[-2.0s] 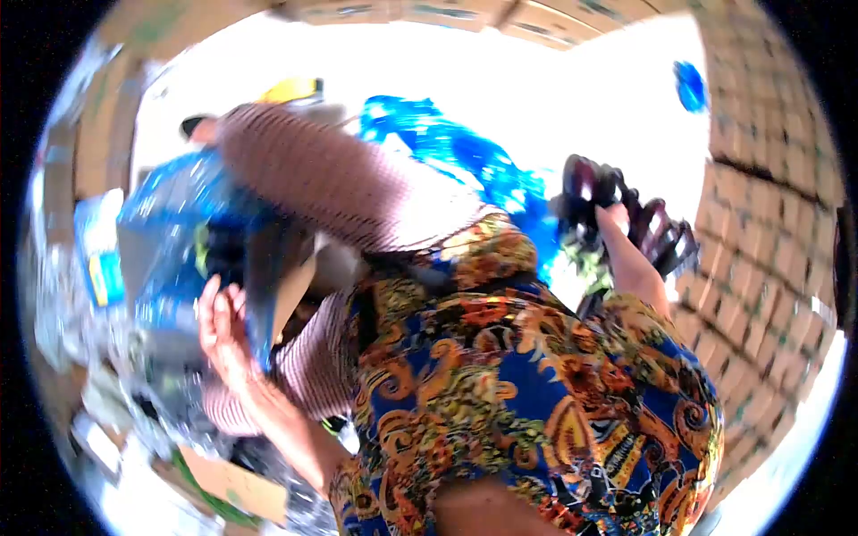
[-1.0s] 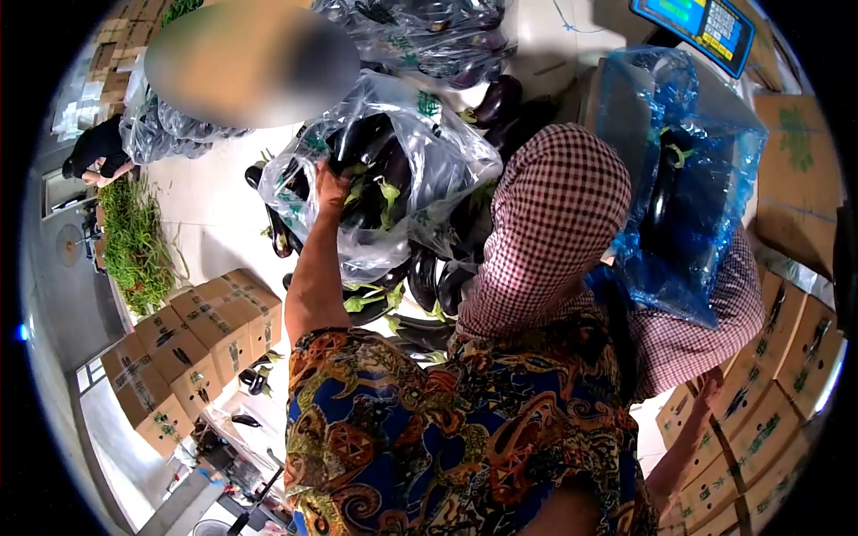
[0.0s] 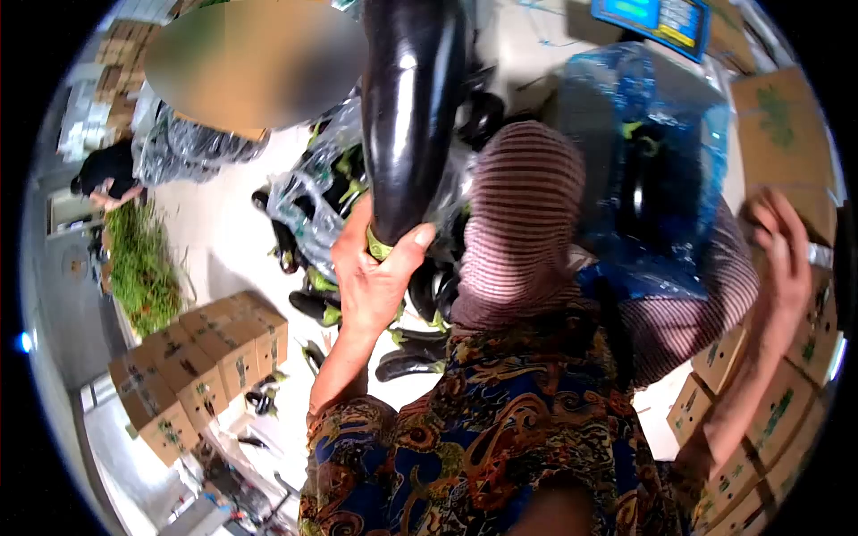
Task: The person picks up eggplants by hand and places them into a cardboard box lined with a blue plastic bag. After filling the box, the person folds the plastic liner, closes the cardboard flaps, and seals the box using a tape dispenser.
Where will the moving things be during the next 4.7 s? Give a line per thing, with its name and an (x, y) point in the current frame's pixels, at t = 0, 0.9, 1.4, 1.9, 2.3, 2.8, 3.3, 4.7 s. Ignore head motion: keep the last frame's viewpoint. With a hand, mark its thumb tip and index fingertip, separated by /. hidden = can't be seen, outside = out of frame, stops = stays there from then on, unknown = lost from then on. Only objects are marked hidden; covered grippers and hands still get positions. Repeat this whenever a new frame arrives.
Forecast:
large dark eggplant: (412, 114) (694, 116) (712, 138) (694, 143) (660, 169) (662, 167) (673, 174) (674, 161)
left hand: (430, 230)/(399, 191) (658, 220)/(662, 164) (746, 192)/(706, 96) (743, 129)/(705, 95) (676, 137)/(653, 142) (681, 153)/(645, 137) (690, 176)/(651, 127) (592, 143)/(598, 138)
right hand: (773, 226)/(774, 196) (741, 137)/(719, 106) (757, 219)/(728, 124) (749, 196)/(746, 120) (690, 238)/(689, 207) (675, 263)/(657, 247) (672, 270)/(668, 271) (616, 259)/(614, 246)

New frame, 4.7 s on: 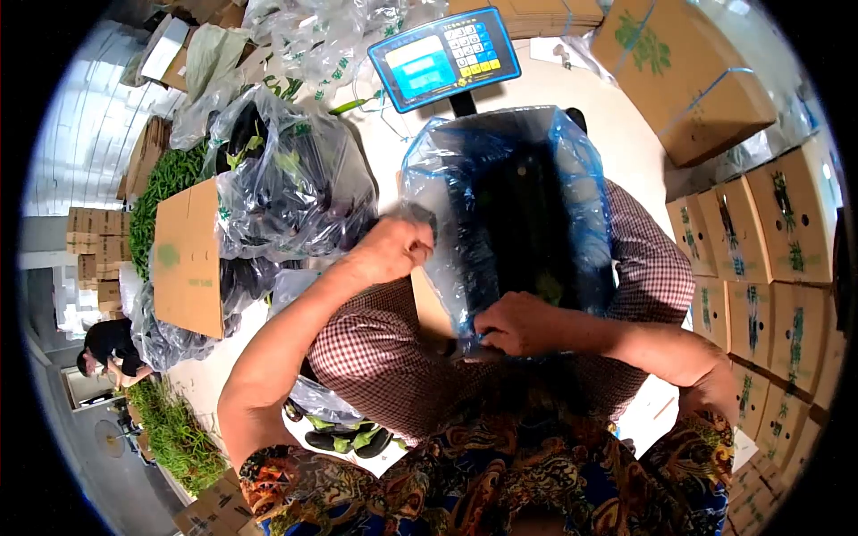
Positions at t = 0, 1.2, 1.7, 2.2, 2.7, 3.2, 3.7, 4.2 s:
glossy purple eggplant: hidden hidden hidden hidden (327, 335) (301, 362) (289, 344) (293, 325)
cardboard box with blue plastic liner: (507, 228) (493, 220) (478, 220) (490, 228) stops
left hand: (424, 256)/(430, 247) (393, 185)/(400, 187) (365, 227)/(372, 226) (348, 293)/(352, 285) (337, 349)/(319, 342) (303, 383)/(318, 378) (303, 380)/(310, 368) (308, 364)/(302, 355)
right hand: (481, 349)/(484, 333) (441, 354)/(435, 348) (466, 299)/(455, 280) (477, 305)/(460, 290) (452, 323)/(444, 311) (452, 324)/(450, 312) (455, 329)/(452, 312) (471, 321)/(470, 306)

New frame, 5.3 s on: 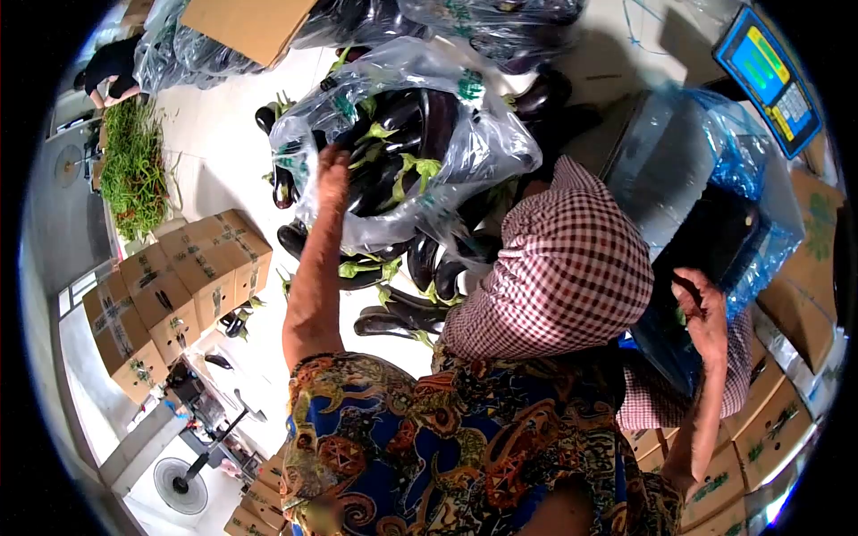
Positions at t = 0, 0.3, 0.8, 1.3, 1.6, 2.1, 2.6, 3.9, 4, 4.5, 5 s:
long black eggplant: hidden (328, 129) (328, 129) (327, 129) (360, 164) (415, 297) (715, 307) (692, 428) (696, 421) (536, 458) (530, 456)
clear plastic bag of eggplants: (399, 145) (371, 144) (376, 140) (384, 151) stops
left hand: (343, 154)/(337, 144) (289, 149)/(283, 141) (313, 137)/(290, 109) (318, 146)/(299, 140) (317, 182)/(345, 178) (347, 339)/(454, 332) (686, 374)/(696, 309) (714, 443)/(716, 404) (742, 426)/(733, 402) (728, 362)/(732, 347) (731, 321)/(730, 303)
right hand: (680, 288)/(679, 275) (681, 279)/(679, 269) (674, 276)/(673, 265) (673, 279)/(671, 265) (663, 273)/(664, 258) (699, 259)/(698, 240) (757, 328)/(772, 281) (691, 446)/(715, 440) (666, 449)/(694, 443) (539, 450)/(524, 462) (530, 445)/(519, 466)

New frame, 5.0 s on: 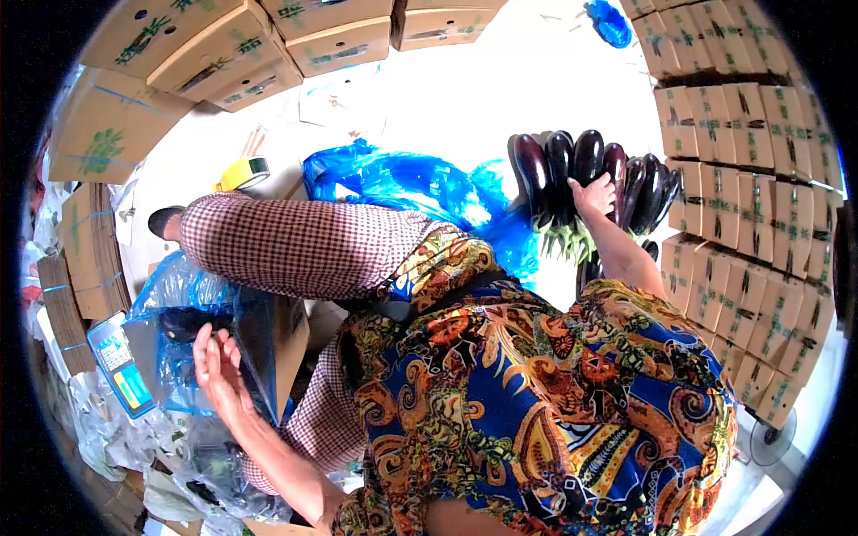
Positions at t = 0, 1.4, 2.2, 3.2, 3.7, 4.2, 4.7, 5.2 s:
long dark purple eggplant: hidden (381, 467) (388, 469) (363, 476) (344, 501) (346, 492) (367, 476) (342, 479)
left hand: (208, 341)/(206, 327) (395, 457)/(391, 473) (397, 463)/(399, 473) (362, 472)/(366, 469) (374, 511)/(382, 503) (379, 498)/(384, 487) (386, 465)/(398, 462) (363, 444)/(358, 451)
right hand: (571, 182)/(609, 175) (260, 277)/(246, 234) (262, 289)/(248, 250) (274, 295)/(265, 261) (274, 298)/(267, 267) (272, 300)/(267, 272) (269, 296)/(267, 270) (263, 291)/(263, 268)

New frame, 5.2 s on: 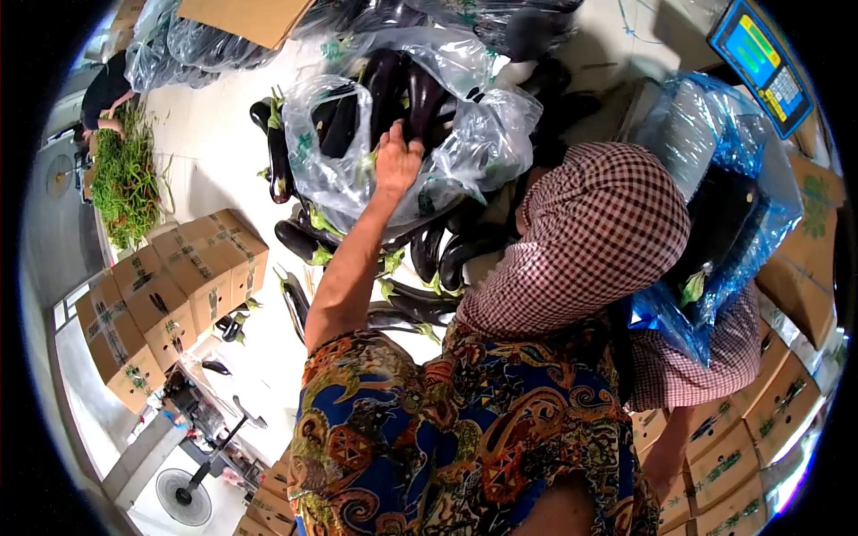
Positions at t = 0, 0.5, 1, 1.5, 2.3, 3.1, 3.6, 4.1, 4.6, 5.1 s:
glossy purple eggplant: (424, 105) (411, 109) (424, 108) (435, 106) (792, 318) (744, 258) (732, 245) (742, 238) (724, 228) (709, 203)
left hand: (415, 142)/(401, 121) (414, 155)/(400, 143) (415, 161)/(396, 148) (416, 176)/(412, 158) (716, 205)/(767, 215) (744, 203)/(730, 173) (725, 194)/(721, 166) (726, 247)/(736, 226) (721, 238)/(729, 220) (741, 173)/(731, 164)
right hand: (702, 343)/(701, 333) (703, 337)/(700, 328) (710, 335)/(705, 327) (714, 326)/(707, 319) (748, 322)/(741, 269) (704, 283)/(698, 269) (696, 286)/(708, 257) (766, 272)/(770, 261) (761, 260)/(763, 248) (740, 248)/(738, 233)

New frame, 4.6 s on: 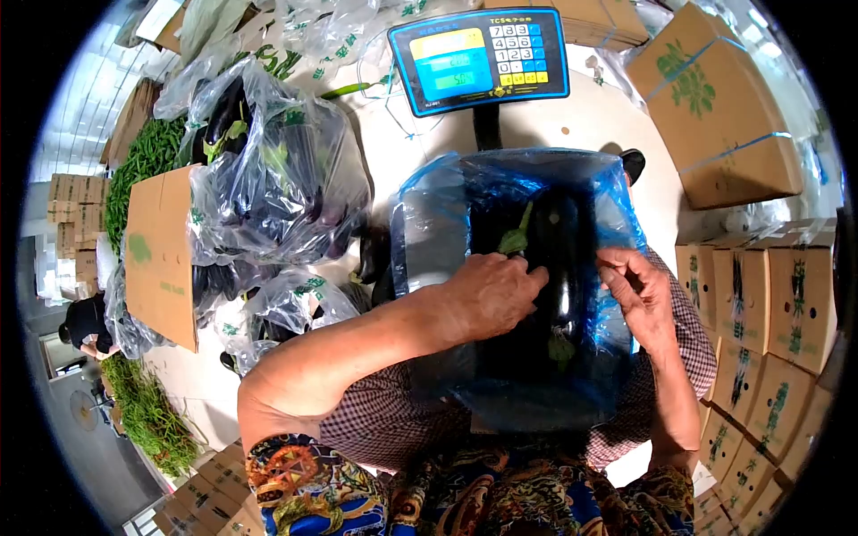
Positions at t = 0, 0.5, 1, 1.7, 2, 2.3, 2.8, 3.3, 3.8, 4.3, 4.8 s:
glossy purple eggplant: (509, 308) (490, 291) (490, 291) (490, 291) (490, 291) (490, 291) (490, 291) (490, 291) (490, 291) (535, 297) (528, 306)
long dark purple eggplant: hidden hidden (264, 330) (276, 334) (298, 354) (304, 370) (292, 343) (292, 343) (292, 343) hidden hidden
curved dark eggplant: hidden hidden hidden hidden (246, 334) (246, 334) (246, 334) (245, 323) (182, 359) (174, 235) (373, 260)
clear plastic bag of eggplants: (292, 311) (292, 311) (292, 311) (270, 363) (256, 362) (234, 371) (226, 367) (214, 352) (234, 394) (277, 402) (277, 402)
left hand: (528, 308)/(536, 273) (459, 264)/(460, 253) (297, 340)/(300, 341) (303, 352)/(279, 344) (326, 377)/(297, 353) (327, 391)/(307, 365) (291, 332)/(279, 328) (277, 315)/(259, 308) (158, 393)/(159, 361) (90, 341)/(84, 292) (233, 251)/(266, 190)
right hand: (605, 274)/(601, 257) (567, 289)/(560, 273) (477, 306)/(474, 291) (327, 333)/(329, 313) (299, 295)/(305, 296) (265, 294)/(267, 299) (257, 296)/(256, 279) (269, 276)/(259, 266) (305, 303)/(298, 290) (532, 266)/(533, 229) (502, 251)/(503, 229)

